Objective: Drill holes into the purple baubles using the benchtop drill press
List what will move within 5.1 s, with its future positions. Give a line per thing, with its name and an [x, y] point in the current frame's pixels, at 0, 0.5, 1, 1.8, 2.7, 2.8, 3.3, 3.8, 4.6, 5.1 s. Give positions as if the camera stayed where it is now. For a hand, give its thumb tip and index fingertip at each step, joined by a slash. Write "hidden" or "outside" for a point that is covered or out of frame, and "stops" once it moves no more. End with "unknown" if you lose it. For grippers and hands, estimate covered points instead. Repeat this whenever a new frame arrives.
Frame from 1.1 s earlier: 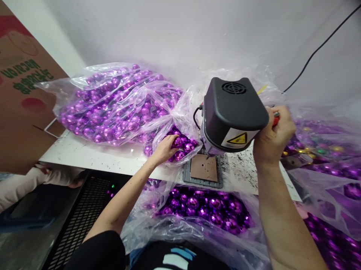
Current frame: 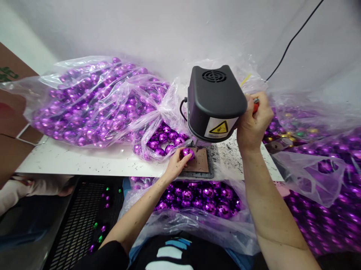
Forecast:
drill press feed lever with red grip: [255, 106] [255, 106] [257, 132] [242, 159] [242, 159] [256, 140] [256, 108] stops
purple faceted bauble: [188, 154] [195, 156] [196, 156] [197, 156] [197, 156] [196, 156] hidden hidden hidden hidden
purple faceted bauble: hidden hidden hidden hidden hidden hidden [177, 144] [178, 141] [189, 154] [194, 156]
left hand: [191, 153]/[188, 149] [200, 160]/[196, 150] [200, 160]/[197, 151] [200, 160]/[197, 150] [201, 161]/[196, 151] [201, 160]/[197, 150] [190, 186]/[188, 167] [181, 146]/[179, 137] [192, 154]/[189, 148] [196, 160]/[194, 149]
right hand: [251, 92]/[242, 107] [251, 93]/[242, 107] [243, 126]/[243, 128] [231, 155]/[234, 149] [235, 154]/[232, 147] [245, 136]/[241, 132] [247, 94]/[246, 109] [250, 92]/[244, 108] [253, 92]/[243, 107] [253, 93]/[241, 105]

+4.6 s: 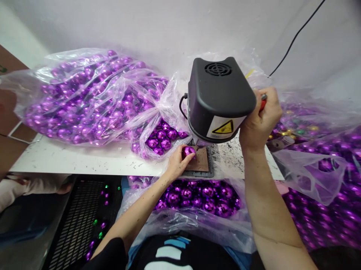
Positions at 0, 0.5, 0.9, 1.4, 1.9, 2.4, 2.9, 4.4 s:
drill press feed lever with red grip: [262, 103] [262, 103] [262, 103] [262, 102] [263, 104] [252, 155] [247, 159] [267, 120]
purple faceted bauble: [189, 153] [194, 154] [195, 155] [195, 153] [197, 155] [197, 155] [197, 154] [191, 180]
left hand: [192, 153]/[188, 147] [196, 159]/[194, 148] [198, 160]/[197, 148] [201, 157]/[196, 148] [201, 159]/[197, 148] [201, 159]/[196, 149] [201, 159]/[196, 149] [197, 189]/[198, 170]
right hand: [263, 88]/[248, 104] [262, 88]/[246, 102] [261, 88]/[247, 105] [261, 89]/[249, 104] [259, 90]/[247, 103] [240, 149]/[242, 146] [236, 154]/[236, 151] [262, 110]/[250, 118]

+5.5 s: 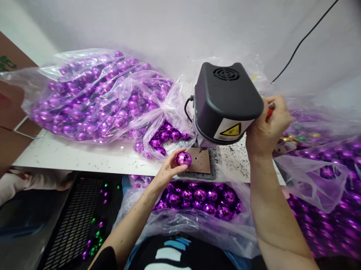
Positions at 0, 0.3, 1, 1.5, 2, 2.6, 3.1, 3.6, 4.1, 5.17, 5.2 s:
drill press feed lever with red grip: [270, 111] [267, 108] [269, 109] [268, 108] [266, 108] [268, 107] [268, 107] [263, 148] [252, 161] [240, 165] [244, 166]
purple faceted bauble: hidden hidden [154, 144] [163, 139] [189, 154] [197, 156] stops
left hand: [187, 166]/[185, 149] [190, 170]/[188, 154] [138, 159]/[139, 155] [168, 145]/[166, 136] [192, 152]/[190, 147] [200, 161]/[199, 150] stops
right hand: [266, 94]/[253, 109] [266, 91]/[252, 108] [257, 92]/[255, 108] [260, 92]/[253, 108] [264, 92]/[252, 107] [264, 91]/[253, 107] [264, 90]/[252, 107] [251, 142]/[249, 141] [240, 155]/[242, 152] [231, 159]/[226, 156] [233, 158]/[227, 155]

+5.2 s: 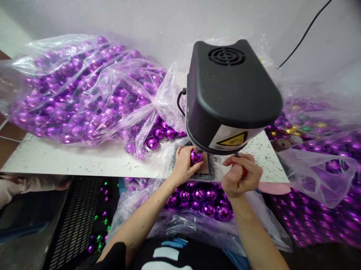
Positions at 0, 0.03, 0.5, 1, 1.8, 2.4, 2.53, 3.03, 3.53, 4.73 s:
drill press feed lever with red grip: [241, 170] [246, 171] [287, 127] [286, 125] [280, 105] [281, 105] [282, 104] [283, 107] [258, 167] [256, 166]
purple faceted bauble: [196, 156] [196, 156] [190, 181] hidden hidden hidden hidden hidden hidden hidden
purple faceted bauble: [152, 143] [152, 143] [152, 143] [150, 144] [178, 161] [191, 156] [193, 157] stops
left hand: [199, 161]/[196, 150] [199, 161]/[196, 150] [199, 187]/[194, 168] [159, 145]/[155, 138] [185, 164]/[181, 153] [195, 158]/[192, 149] [198, 159]/[194, 150] [198, 158]/[194, 151] [199, 159]/[195, 150] [201, 160]/[195, 150]
right hand: [231, 163]/[225, 158] [232, 162]/[226, 158] [281, 111]/[261, 118] [280, 108]/[262, 115] [283, 84]/[262, 104] [284, 84]/[259, 102] [285, 84]/[259, 102] [276, 90]/[259, 105] [243, 159]/[247, 157] [247, 158]/[241, 152]

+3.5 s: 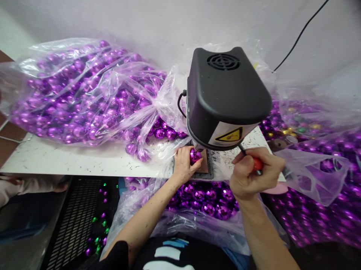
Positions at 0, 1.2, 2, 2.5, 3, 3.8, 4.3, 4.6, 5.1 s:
drill press feed lever with red grip: [255, 163] [254, 163] [278, 113] [274, 105] stops
purple faceted bauble: hidden hidden hidden hidden [157, 157] [154, 152] [173, 158] [181, 165] [189, 157]
left hand: [199, 158]/[195, 150] [202, 159]/[195, 150] [192, 206]/[197, 187] [181, 201]/[187, 192] [154, 149]/[155, 152] [160, 151]/[157, 145] [166, 151]/[175, 147] [177, 159]/[185, 159] [197, 162]/[190, 148]
right hand: [241, 156]/[245, 154] [245, 155]/[240, 150] [273, 95]/[260, 110] [267, 86]/[257, 102] [262, 87]/[256, 104] [267, 86]/[254, 103] [271, 87]/[256, 103] stops

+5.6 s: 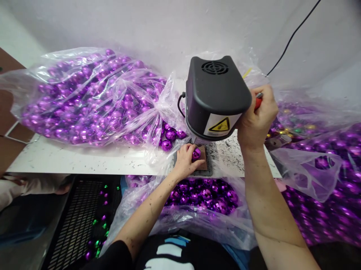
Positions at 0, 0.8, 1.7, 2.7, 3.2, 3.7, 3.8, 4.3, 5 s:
drill press feed lever with red grip: [258, 102] [248, 152] [238, 161] [262, 119] [262, 111] [261, 111] [261, 111] [263, 112] [250, 149]
purple faceted bauble: [166, 145] [166, 145] [166, 145] [166, 145] [186, 154] [191, 152] [191, 152] [196, 153] [195, 154]
left hand: [200, 158]/[198, 148] [199, 156]/[196, 148] [199, 155]/[195, 147] [170, 147]/[171, 141] [186, 151]/[186, 148] [195, 155]/[191, 146] [195, 154]/[191, 147] [199, 157]/[195, 146] [198, 157]/[195, 148]
right hand: [252, 87]/[243, 100] [235, 146]/[238, 143] [226, 154]/[226, 149] [255, 107]/[246, 112] [256, 96]/[247, 109] [256, 96]/[245, 108] [255, 96]/[245, 108] [256, 100]/[244, 111] [237, 147]/[239, 141]

